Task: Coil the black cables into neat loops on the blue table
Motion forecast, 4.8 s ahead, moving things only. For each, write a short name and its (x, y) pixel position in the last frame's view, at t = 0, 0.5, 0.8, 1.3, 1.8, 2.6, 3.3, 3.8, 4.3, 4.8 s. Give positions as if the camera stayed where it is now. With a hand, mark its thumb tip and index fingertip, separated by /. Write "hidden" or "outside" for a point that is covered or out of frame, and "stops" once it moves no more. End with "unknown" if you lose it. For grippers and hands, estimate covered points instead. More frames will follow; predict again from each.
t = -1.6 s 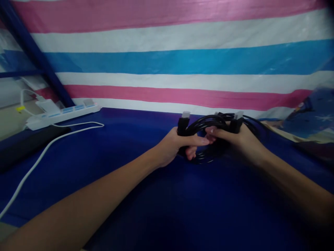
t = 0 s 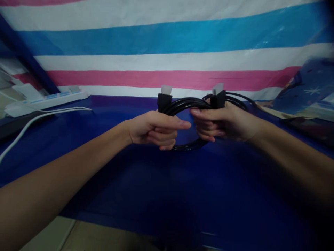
coiled black HDMI cable: (189, 123) (188, 120) (186, 119) (187, 119) (186, 117) (185, 119) stops
left hand: (194, 125)/(152, 131) (189, 122)/(158, 125) (186, 119)/(159, 123) (186, 120)/(159, 125) (184, 120)/(160, 124) (183, 121)/(161, 126) (181, 120)/(162, 126) (182, 121)/(162, 129) stops
right hand: (187, 112)/(215, 123) (185, 113)/(207, 122) (184, 114)/(205, 124) (184, 115)/(206, 125) (184, 114)/(202, 122) (182, 113)/(204, 122) (183, 114)/(207, 123) (182, 115)/(198, 123) (183, 116)/(198, 125) (183, 116)/(195, 125)

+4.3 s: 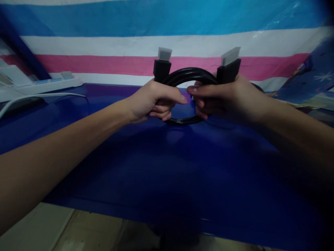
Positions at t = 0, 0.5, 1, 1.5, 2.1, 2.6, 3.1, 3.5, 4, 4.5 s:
coiled black HDMI cable: (188, 96) (188, 96) (188, 96) (185, 96) (251, 66) (226, 93) (229, 96) (231, 92) (232, 91) (227, 92)
left hand: (186, 100)/(161, 104) (187, 100)/(161, 105) (188, 98)/(158, 100) (184, 92)/(159, 92) (240, 56)/(232, 50) unknown
right hand: (186, 93)/(204, 101) (186, 94)/(200, 102) (186, 90)/(201, 101) (186, 86)/(199, 99) (260, 64)/(276, 56) (242, 95)/(243, 92) (244, 99)/(241, 101) (248, 93)/(242, 93) (243, 85)/(241, 89) (249, 85)/(240, 88)

